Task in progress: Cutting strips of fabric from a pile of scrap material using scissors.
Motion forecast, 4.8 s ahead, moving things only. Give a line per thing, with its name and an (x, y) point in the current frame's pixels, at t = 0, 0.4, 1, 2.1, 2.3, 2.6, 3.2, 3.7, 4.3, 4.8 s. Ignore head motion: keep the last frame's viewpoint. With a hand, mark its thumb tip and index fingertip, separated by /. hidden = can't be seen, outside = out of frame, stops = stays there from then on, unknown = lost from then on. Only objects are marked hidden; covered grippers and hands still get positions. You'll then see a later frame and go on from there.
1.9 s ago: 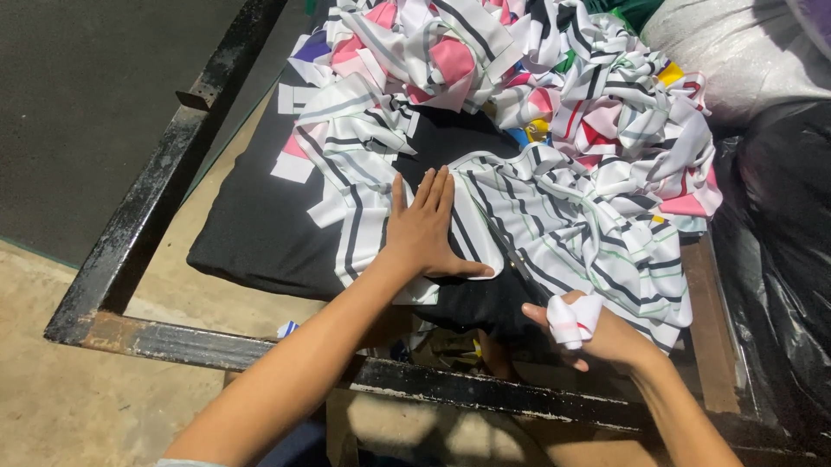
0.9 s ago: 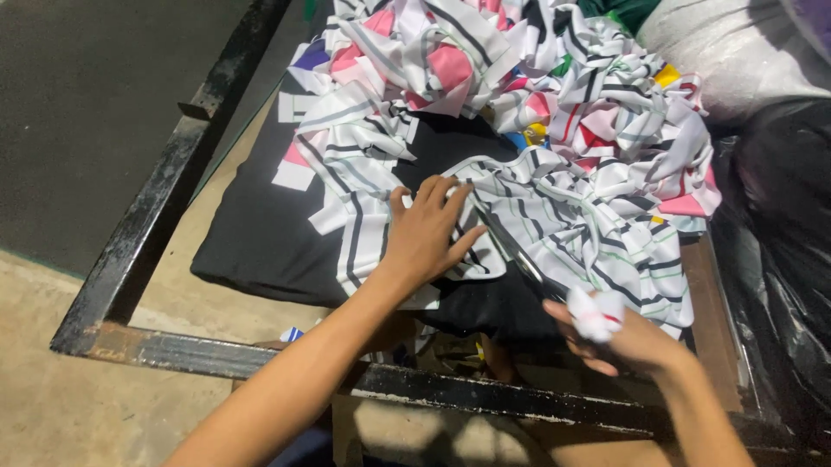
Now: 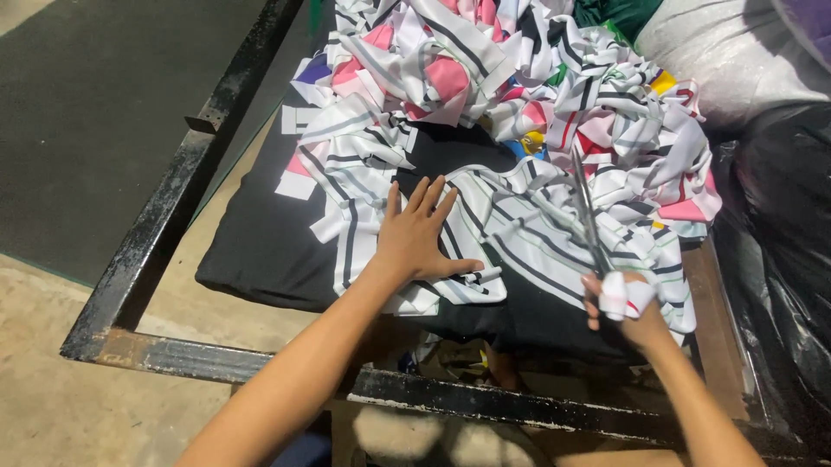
large black-handled scissors: (591, 231) (597, 285) (558, 313) (526, 287) (526, 290) (527, 286) (523, 287) (522, 286) (519, 278) (512, 280)
left hand: (483, 266)/(454, 193) (477, 248)/(447, 189) (483, 258)/(443, 183) stops
right hand: (571, 281)/(583, 304) (593, 330)/(625, 347) (593, 368)/(628, 375) (524, 350)/(597, 345) (532, 350)/(598, 347) (546, 337)/(591, 350) (520, 349)/(570, 350) (518, 348)/(586, 340) (531, 325)/(562, 357) (531, 338)/(541, 337)

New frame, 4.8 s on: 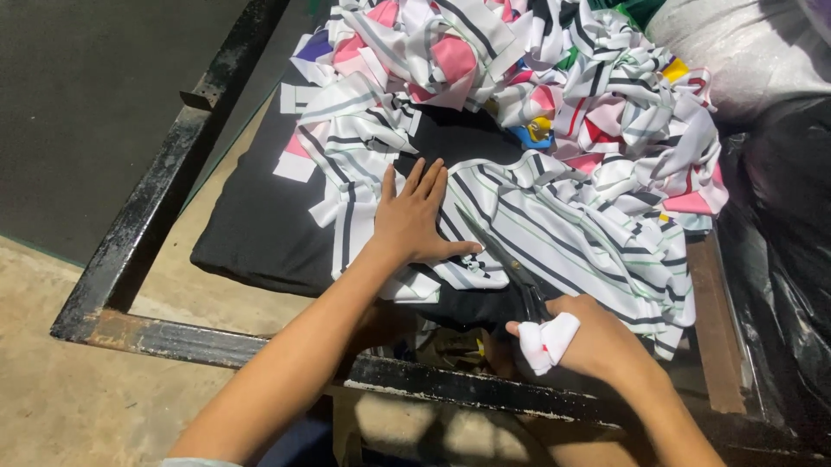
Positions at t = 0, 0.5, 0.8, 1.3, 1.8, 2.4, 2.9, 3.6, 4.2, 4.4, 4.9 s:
large black-handled scissors: (515, 270) (512, 264) (511, 259) (504, 252) (508, 253) (499, 241) (511, 247) (491, 228) (484, 220) (481, 219) (477, 216)
left hand: (481, 250)/(443, 172) (481, 252)/(443, 167) (482, 251)/(443, 173) (481, 252)/(442, 173) (458, 264)/(441, 212) (454, 275)/(442, 215) (460, 277)/(441, 214) (466, 275)/(442, 215) (469, 276)/(448, 211) stops
right hand: (533, 329)/(542, 328) (503, 328)/(563, 336) (523, 342)/(537, 311) (519, 331)/(532, 297) (523, 339)/(536, 299) (520, 318)/(527, 300) (528, 288)/(567, 316) (505, 266)/(540, 288) (500, 258)/(526, 284) (497, 259)/(526, 281) (489, 255)/(520, 280)

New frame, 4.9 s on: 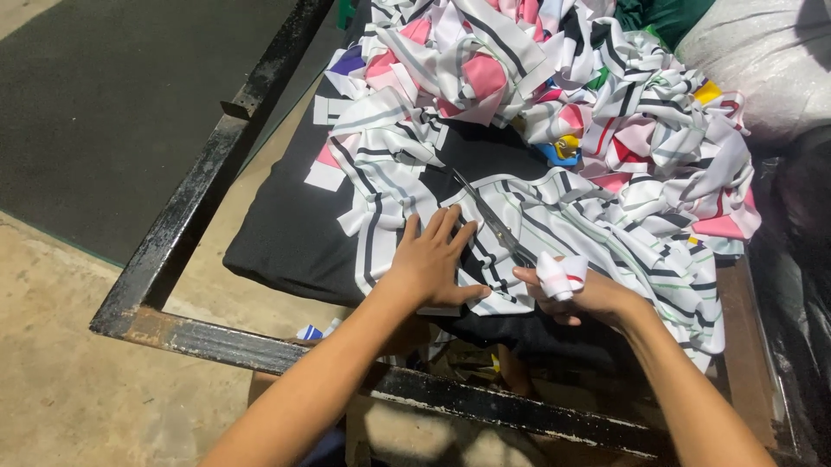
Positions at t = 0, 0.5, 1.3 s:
large black-handled scissors: (501, 232) (518, 224) (549, 227)
small white striped fabric strip: (492, 269) (487, 255) (405, 169)
left hand: (490, 291)/(471, 226) (461, 258)/(457, 222) (562, 300)/(556, 286)
right hand: (511, 272)/(543, 299) (535, 286)/(550, 302) (548, 294)/(547, 277)

